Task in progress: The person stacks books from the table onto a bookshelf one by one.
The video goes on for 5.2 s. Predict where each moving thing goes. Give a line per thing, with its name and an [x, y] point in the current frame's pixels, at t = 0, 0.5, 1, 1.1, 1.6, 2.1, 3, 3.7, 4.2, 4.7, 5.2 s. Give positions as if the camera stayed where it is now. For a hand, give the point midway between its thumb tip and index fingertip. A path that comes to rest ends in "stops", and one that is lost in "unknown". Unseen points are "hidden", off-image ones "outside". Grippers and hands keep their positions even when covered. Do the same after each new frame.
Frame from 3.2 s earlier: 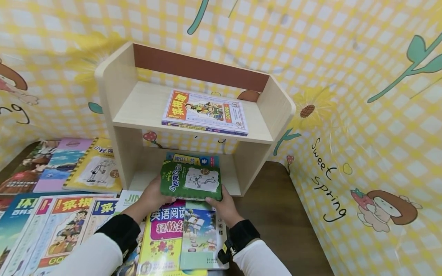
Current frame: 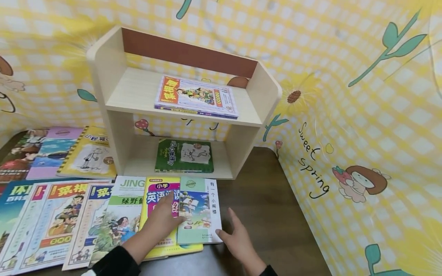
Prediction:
light green illustrated book: [199, 210] [200, 209] [203, 210] [203, 211] [198, 208] [195, 208] [190, 200] [196, 206] [192, 218] [194, 224] [192, 224]
left hand: [170, 203] [182, 207] [180, 206] [180, 206] [183, 211] [179, 202] [170, 197] [169, 208] [154, 195] [161, 209] [158, 209]
right hand: [216, 217] [222, 228] [223, 226] [223, 226] [225, 224] [215, 207] [204, 202] [208, 200] [206, 207] [204, 208] [203, 205]

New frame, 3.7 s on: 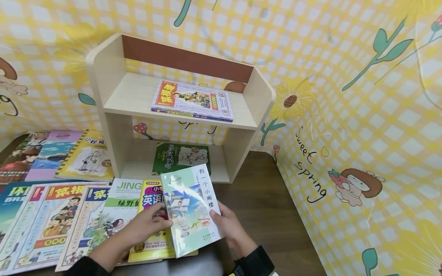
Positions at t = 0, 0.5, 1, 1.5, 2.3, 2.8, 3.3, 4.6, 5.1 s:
light green illustrated book: [191, 209] [187, 220] [188, 226] [187, 226] [176, 213] [176, 198] [172, 194] [191, 117] hidden
left hand: [165, 210] [150, 197] [156, 210] [153, 210] [139, 207] [137, 202] [133, 200] [160, 117] unknown
right hand: [204, 203] [201, 209] [200, 211] [199, 207] [207, 194] [207, 191] [205, 200] [216, 126] unknown

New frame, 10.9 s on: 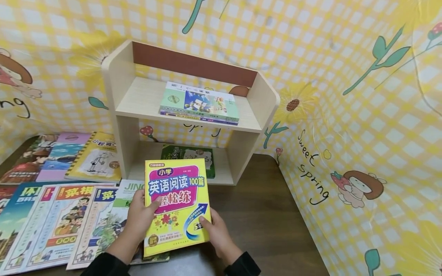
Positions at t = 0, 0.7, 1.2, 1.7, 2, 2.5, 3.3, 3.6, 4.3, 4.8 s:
yellow English reading workbook: [177, 205] [186, 204] [195, 214] [196, 220] [197, 223] [196, 224] [196, 218] [193, 206] [177, 181] [173, 178]
left hand: [150, 193] [159, 200] [155, 204] [150, 197] [151, 202] [158, 208] [156, 206] [154, 202] [140, 186] [144, 183]
right hand: [196, 209] [206, 204] [214, 209] [217, 212] [218, 211] [215, 208] [217, 197] [220, 187] [204, 186] [194, 184]

